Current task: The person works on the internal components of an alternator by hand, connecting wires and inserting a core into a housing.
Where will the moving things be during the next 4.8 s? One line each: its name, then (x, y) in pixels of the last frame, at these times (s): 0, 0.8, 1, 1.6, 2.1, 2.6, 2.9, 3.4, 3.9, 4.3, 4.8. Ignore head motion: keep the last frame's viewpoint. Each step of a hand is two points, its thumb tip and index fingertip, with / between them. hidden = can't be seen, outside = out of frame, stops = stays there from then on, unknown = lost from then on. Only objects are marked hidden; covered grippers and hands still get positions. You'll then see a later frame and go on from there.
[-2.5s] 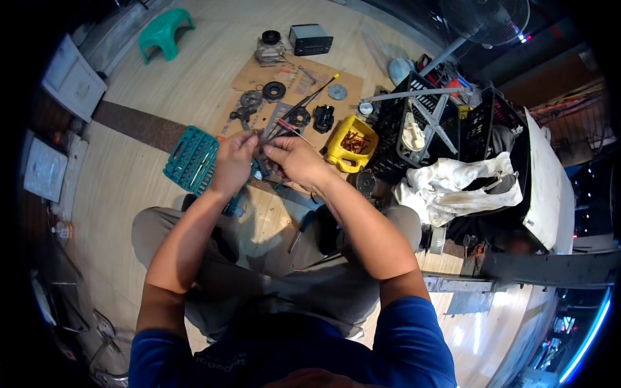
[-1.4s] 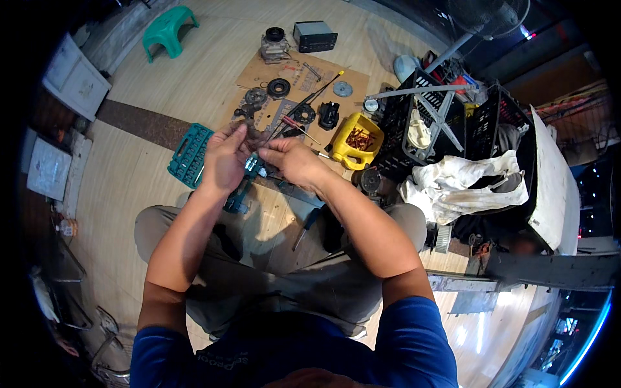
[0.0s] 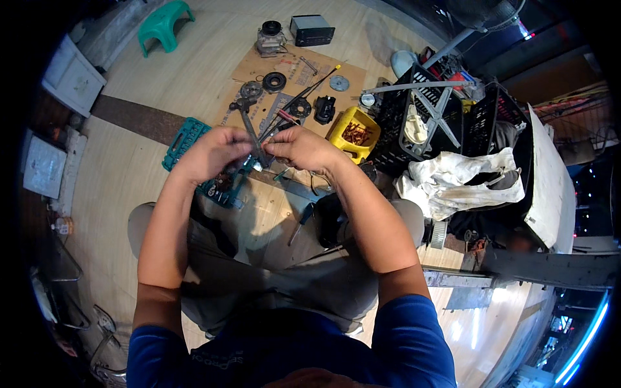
coil of thin copper wire: (256, 146) (258, 137) (260, 134) (262, 147) (246, 131) (265, 141) (267, 135) (246, 136) (250, 135) (252, 132) (215, 111)
left hand: (247, 140)/(250, 145) (257, 133)/(256, 129) (255, 123)/(262, 124) (260, 148)/(262, 153) (248, 115)/(255, 111) (261, 138)/(265, 143) (265, 141)/(259, 137) (243, 110)/(252, 111) (231, 112)/(241, 120) (243, 117)/(246, 127) (197, 96)/(207, 98)
right hand: (265, 153)/(261, 156) (262, 137)/(259, 146) (262, 142)/(258, 148) (270, 143)/(276, 153) (257, 151)/(255, 158) (269, 148)/(274, 156) (274, 137)/(275, 143) (257, 145)/(251, 148) (257, 160)/(258, 159) (265, 156)/(268, 159) (300, 112)/(300, 119)

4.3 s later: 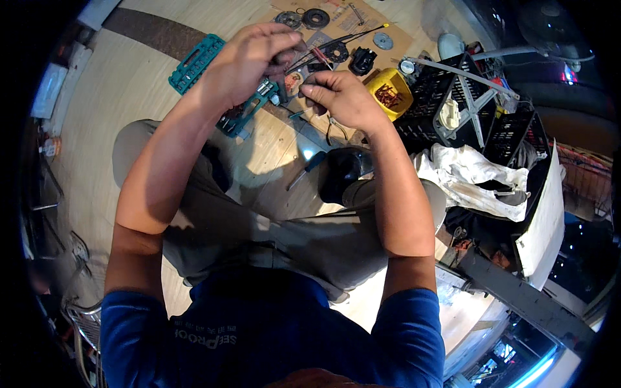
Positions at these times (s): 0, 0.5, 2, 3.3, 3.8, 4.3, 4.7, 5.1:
coil of thin copper wire: (299, 56) (257, 22) (256, 25) (119, 11) outside (261, 18) (289, 25) (311, 44)
left hand: (299, 35)/(297, 48) outside/(255, 3) (253, 19)/(251, 27) outside outside outside (272, 3)/(290, 2) (303, 52)/(309, 54)
right hand: (304, 89)/(304, 93) (357, 54)/(352, 61) (500, 127)/(485, 129) (414, 351)/(409, 354) (438, 284)/(444, 281) (272, 44)/(269, 49) (301, 49)/(298, 58) (321, 32)/(317, 42)

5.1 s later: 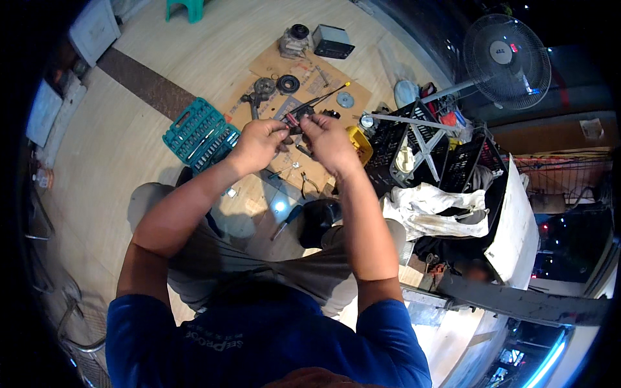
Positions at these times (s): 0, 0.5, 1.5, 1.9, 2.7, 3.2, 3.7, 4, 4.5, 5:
coil of thin copper wire: (293, 129) (287, 137) (299, 154) (293, 153) (287, 148) (303, 171) (294, 166) (299, 160) (299, 166) (296, 145)
left hand: (287, 135)/(291, 135) (283, 123)/(294, 124) (294, 153)/(297, 157) (291, 138)/(301, 138) (290, 133)/(300, 135) (299, 173)/(299, 176) (298, 150)/(303, 158) (296, 164)/(295, 164) (302, 155)/(302, 166) (298, 130)/(309, 132)
right hand: (301, 123)/(297, 127) (293, 153)/(286, 157) (305, 154)/(303, 162) (293, 169)/(289, 171) (289, 176)/(285, 182) (308, 167)/(310, 173) (298, 181)/(298, 184) (306, 160)/(305, 164) (299, 176)/(300, 181) (294, 162)/(289, 164)

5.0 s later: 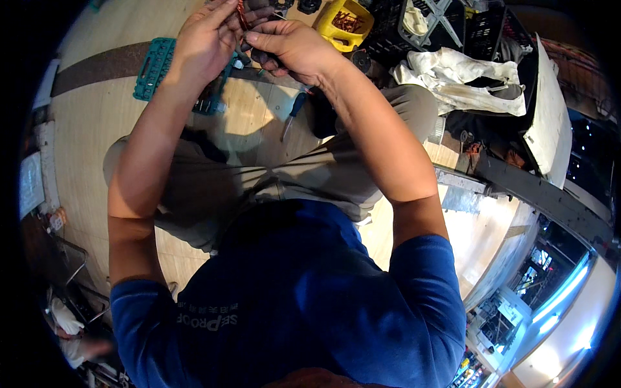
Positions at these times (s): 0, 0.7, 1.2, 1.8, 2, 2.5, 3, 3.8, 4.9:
coil of thin copper wire: (242, 16) (263, 36) (227, 21) (263, 19) (257, 18) (246, 9) (252, 26) (243, 35) (239, 29)
left hand: outside (265, 40)/(265, 45) outside (261, 24)/(264, 26) (257, 23)/(255, 22) (244, 15)/(241, 18) (250, 28)/(255, 38) (238, 40)/(240, 39) (237, 42)/(234, 33)
right hand: (247, 35)/(245, 42) (266, 32)/(271, 34) (250, 36)/(252, 42) (262, 18)/(266, 11) (258, 13)/(271, 9) (254, 5)/(259, 5) (280, 33)/(283, 26) (253, 43)/(247, 31) (252, 14)/(258, 21)

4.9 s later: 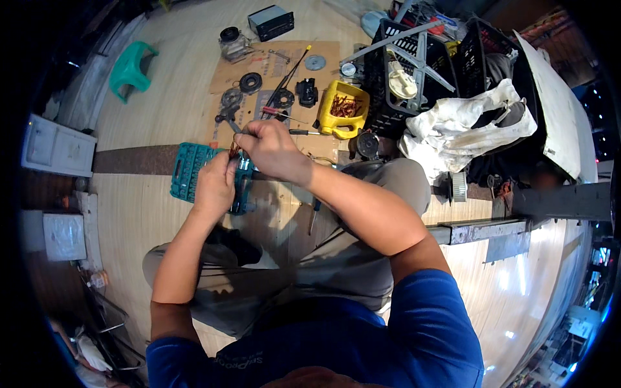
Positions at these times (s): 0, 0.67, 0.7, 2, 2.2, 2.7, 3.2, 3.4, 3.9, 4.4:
coil of thin copper wire: (234, 150) (234, 157) (233, 159) (247, 148) (243, 151) (243, 156) (249, 165) (248, 166) (249, 167) (222, 137)
left hand: (235, 162)/(232, 153) (233, 163)/(242, 170) (235, 163)/(243, 169) (245, 165)/(240, 159) (240, 167)/(232, 167) (227, 168)/(223, 167) (230, 172)/(226, 171) (229, 173)/(225, 172) (228, 172)/(226, 170) (211, 124)/(225, 118)
right hand: (238, 137)/(247, 140) (233, 143)/(230, 152) (234, 144)/(231, 154) (253, 131)/(250, 135) (249, 134)/(247, 138) (253, 144)/(248, 134) (258, 173)/(262, 164) (258, 171)/(263, 163) (263, 170)/(271, 165) (239, 142)/(247, 140)

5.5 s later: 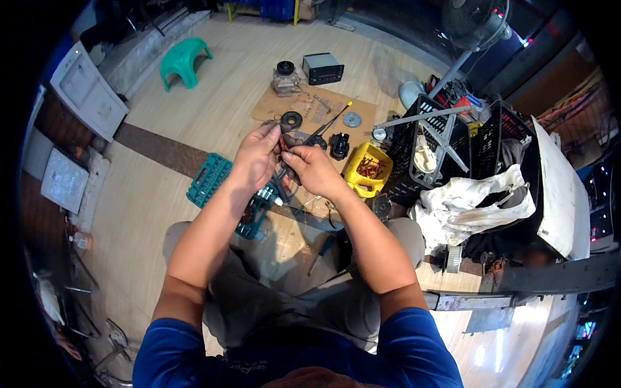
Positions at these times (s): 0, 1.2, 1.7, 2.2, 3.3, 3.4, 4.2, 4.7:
coil of thin copper wire: (282, 144) (260, 141) (259, 143) (260, 140) (267, 160) (273, 166) (278, 180) (281, 183)
left hand: (275, 125)/(288, 127) (253, 125)/(265, 128) (257, 125)/(267, 132) (257, 125)/(267, 127) (265, 154)/(272, 150) (269, 162)/(275, 160) (274, 173)/(274, 177) (279, 178)/(278, 181)
right hand: (282, 159)/(282, 161) (266, 162)/(274, 162) (266, 170)/(271, 163) (270, 158)/(276, 157) (273, 170)/(280, 168) (277, 175)/(285, 171) (285, 186)/(288, 182) (288, 188)/(291, 181)

